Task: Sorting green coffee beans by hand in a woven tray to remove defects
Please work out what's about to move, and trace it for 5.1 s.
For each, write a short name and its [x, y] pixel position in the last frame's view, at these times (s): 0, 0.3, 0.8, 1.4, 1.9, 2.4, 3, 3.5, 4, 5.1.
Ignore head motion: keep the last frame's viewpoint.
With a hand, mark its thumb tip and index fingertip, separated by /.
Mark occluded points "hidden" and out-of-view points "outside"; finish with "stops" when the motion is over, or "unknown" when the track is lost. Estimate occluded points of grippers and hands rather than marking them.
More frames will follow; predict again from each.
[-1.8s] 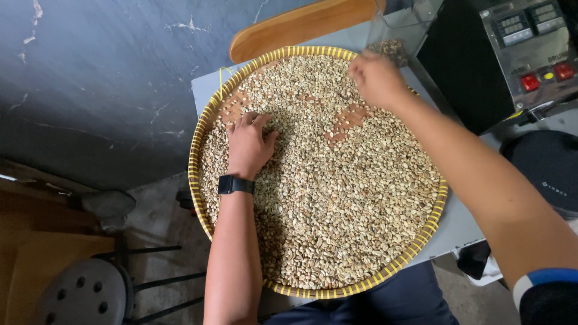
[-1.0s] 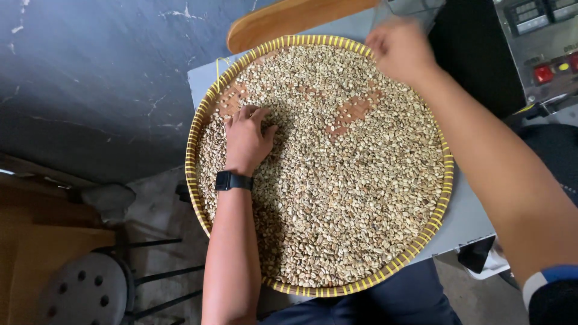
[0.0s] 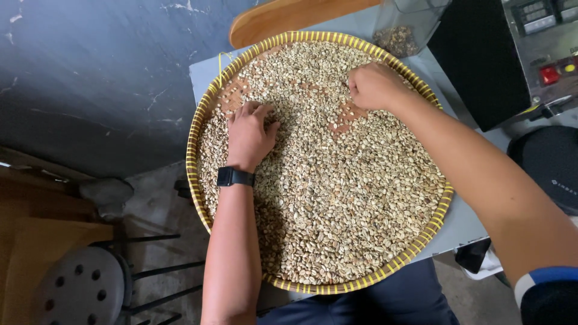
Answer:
right hand: [359, 89]/[355, 97] [392, 14]/[393, 19] [390, 38]/[382, 36] [352, 81]/[347, 78] [355, 81]/[346, 79] [354, 89]/[349, 87] [362, 86]/[351, 86] [363, 86]/[354, 87] [354, 94]/[354, 93] [353, 95]/[354, 96]

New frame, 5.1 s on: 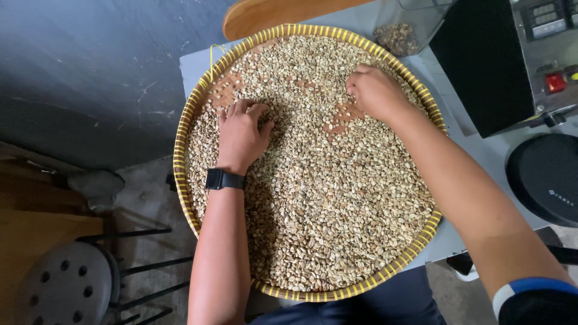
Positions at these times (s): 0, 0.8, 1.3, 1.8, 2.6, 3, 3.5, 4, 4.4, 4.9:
right hand: [352, 93]/[353, 95] [361, 81]/[359, 81] unknown

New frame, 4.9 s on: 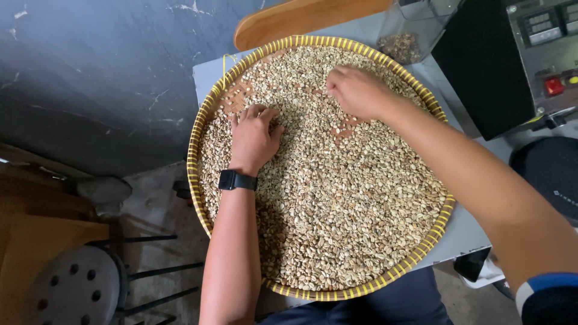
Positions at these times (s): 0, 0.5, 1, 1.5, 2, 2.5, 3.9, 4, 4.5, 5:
right hand: [332, 95]/[334, 94] [404, 13]/[402, 16] [392, 19]/[381, 15] [322, 61]/[315, 57] [337, 42]/[335, 43] outside/[431, 3] [362, 164]/[350, 163] [355, 169]/[346, 169] [337, 124]/[330, 128] [348, 98]/[343, 101]

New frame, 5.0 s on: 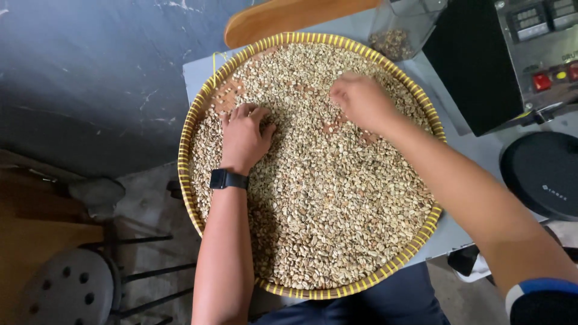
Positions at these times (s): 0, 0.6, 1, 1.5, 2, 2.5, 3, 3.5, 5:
left hand: [274, 126]/[269, 113] [274, 124]/[268, 108] [278, 126]/[266, 108] [277, 127]/[267, 110] [276, 126]/[267, 109] [277, 126]/[268, 107] [313, 129]/[296, 108] [391, 218]/[397, 174] [342, 185]/[354, 176]
right hand: [339, 96]/[335, 99] [404, 16]/[398, 22] [367, 123]/[363, 125] [360, 129]/[358, 131] [359, 133]/[361, 131] [410, 5]/[411, 10] [374, 82]/[375, 81] [378, 96]/[374, 93] [380, 95]/[376, 94]

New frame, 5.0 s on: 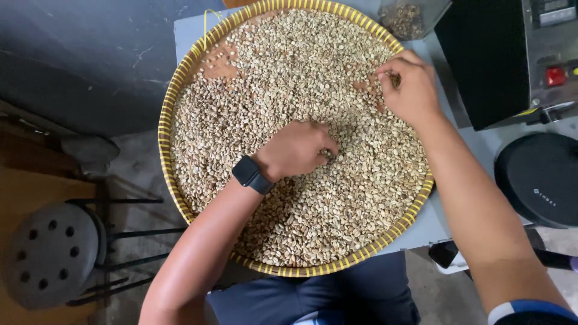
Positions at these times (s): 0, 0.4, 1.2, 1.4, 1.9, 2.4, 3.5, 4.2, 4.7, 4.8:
defective coffee bean: hidden hidden hidden hidden hidden [315, 128] [315, 132] [303, 122] [314, 132] hidden
left hand: [327, 165]/[340, 158] [327, 169]/[334, 163] [332, 175]/[332, 170] [332, 175]/[329, 172] [315, 143]/[317, 152] [312, 132]/[309, 127] [311, 136]/[310, 133] [302, 128]/[294, 134] [303, 137]/[310, 137] [306, 137]/[312, 144]
right hand: [381, 74]/[377, 72] [378, 78]/[373, 77] [375, 83]/[369, 81] [375, 84]/[369, 82] [370, 86]/[366, 84] [371, 89]/[367, 85] [372, 87]/[366, 86] [369, 92]/[366, 90] [370, 96]/[365, 93] [369, 96]/[363, 94]

